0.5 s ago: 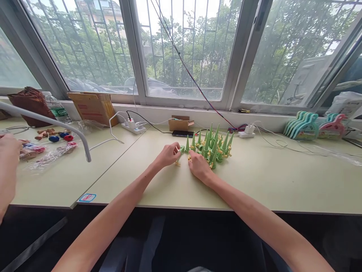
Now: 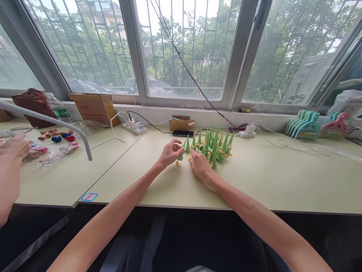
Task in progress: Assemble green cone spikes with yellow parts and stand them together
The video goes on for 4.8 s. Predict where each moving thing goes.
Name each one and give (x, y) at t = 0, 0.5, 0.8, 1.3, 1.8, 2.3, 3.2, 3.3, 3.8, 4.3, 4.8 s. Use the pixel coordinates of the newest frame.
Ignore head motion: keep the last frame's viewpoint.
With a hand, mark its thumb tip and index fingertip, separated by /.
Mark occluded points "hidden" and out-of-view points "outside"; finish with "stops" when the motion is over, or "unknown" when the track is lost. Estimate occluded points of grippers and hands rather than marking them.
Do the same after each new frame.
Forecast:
left hand: (186, 148)/(183, 145) (187, 146)/(184, 146) (187, 146)/(184, 148) (185, 143)/(184, 147) (183, 142)/(182, 146) (182, 140)/(181, 146) (184, 142)/(184, 147) (184, 142)/(184, 147) (184, 142)/(184, 148) (185, 143)/(185, 148) (189, 148)/(184, 153)
right hand: (193, 160)/(189, 154) (191, 162)/(191, 157) (191, 162)/(191, 159) (194, 162)/(191, 160) (192, 163)/(191, 163) (188, 156)/(188, 159) (188, 152)/(188, 157) (188, 152)/(188, 157) (189, 152)/(190, 159) (188, 151)/(192, 160) (190, 148)/(193, 157)

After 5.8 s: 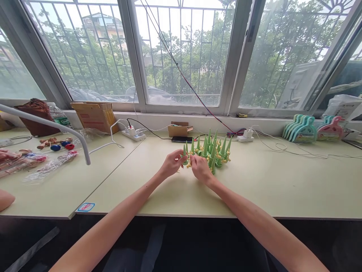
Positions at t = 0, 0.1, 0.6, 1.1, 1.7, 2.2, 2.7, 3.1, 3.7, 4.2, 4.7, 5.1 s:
green cone spike: (184, 154) (184, 154) (185, 157) (187, 162) (186, 156) (185, 158) (186, 155) (186, 154) (185, 155) (188, 162) (185, 154) (184, 156)
left hand: (188, 157)/(187, 158) (188, 156)/(188, 157) (186, 149)/(185, 155) (188, 156)/(187, 157) (187, 152)/(183, 149) (185, 151)/(185, 163) (189, 158)/(188, 160) (190, 156)/(190, 156) (186, 150)/(186, 163) (189, 159)/(187, 161) (190, 158)/(187, 153) (187, 151)/(186, 161)

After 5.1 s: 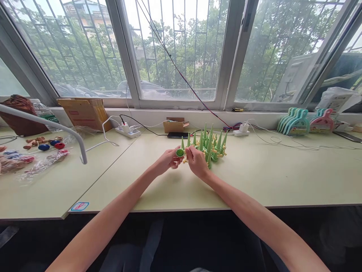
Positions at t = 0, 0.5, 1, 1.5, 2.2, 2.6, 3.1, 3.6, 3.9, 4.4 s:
green cone spike: (180, 153) (181, 153) (182, 150) (182, 153) (184, 159) (183, 156) (182, 152) stops
left hand: (182, 147)/(181, 157) (184, 153)/(182, 157) (175, 142)/(182, 149) (183, 149)/(182, 158) (186, 158)/(185, 153) (185, 151)/(184, 148) (181, 148)/(182, 160) (183, 154)/(182, 159) (184, 156)/(186, 156) (184, 158)/(187, 155)

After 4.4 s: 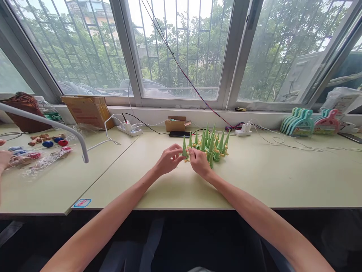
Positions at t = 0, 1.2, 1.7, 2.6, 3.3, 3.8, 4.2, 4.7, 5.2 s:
green cone spike: (184, 150) (184, 157) (184, 157) (180, 155) (175, 155) (177, 157) stops
small yellow plastic part: (188, 151) (188, 149) (188, 150) (184, 150) (180, 149) (180, 150) (181, 150) (182, 151) (184, 152)
small yellow plastic part: (175, 165) (175, 165) (175, 165) (175, 165) (176, 167) (179, 162) (182, 155) (188, 150) (188, 149)
left hand: (186, 157)/(188, 154) (187, 151)/(187, 151) (188, 153)/(189, 148) (184, 147)/(184, 145) (178, 143)/(176, 145) (181, 147)/(178, 149) (182, 148)/(178, 150) (183, 148)/(180, 151) (186, 148)/(182, 152)
right hand: (190, 148)/(193, 159) (188, 149)/(193, 158) (188, 148)/(191, 159) (184, 152)/(186, 160) (178, 168)/(173, 165) (180, 166)/(179, 166) (183, 159)/(179, 158) (189, 149)/(187, 149) (189, 149)/(188, 149)

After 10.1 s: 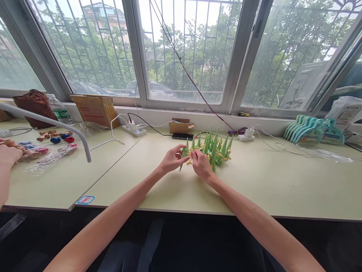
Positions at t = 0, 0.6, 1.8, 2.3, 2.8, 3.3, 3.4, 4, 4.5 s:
green cone spike: (183, 158) (182, 157) (183, 156) (184, 152) (184, 149) (181, 153) (181, 154) (186, 146) (188, 147)
left hand: (190, 157)/(188, 149) (190, 156)/(188, 148) (190, 157)/(189, 149) (191, 155)/(190, 146) (189, 155)/(188, 150) (186, 149)/(181, 153) (184, 149)/(179, 153) (190, 148)/(185, 151) (195, 151)/(191, 154)
right hand: (192, 151)/(195, 159) (190, 153)/(191, 158) (192, 153)/(194, 161) (192, 151)/(194, 160) (192, 151)/(193, 162) (185, 156)/(189, 167) (180, 163)/(186, 172) (177, 170)/(182, 177) (178, 171)/(182, 176)

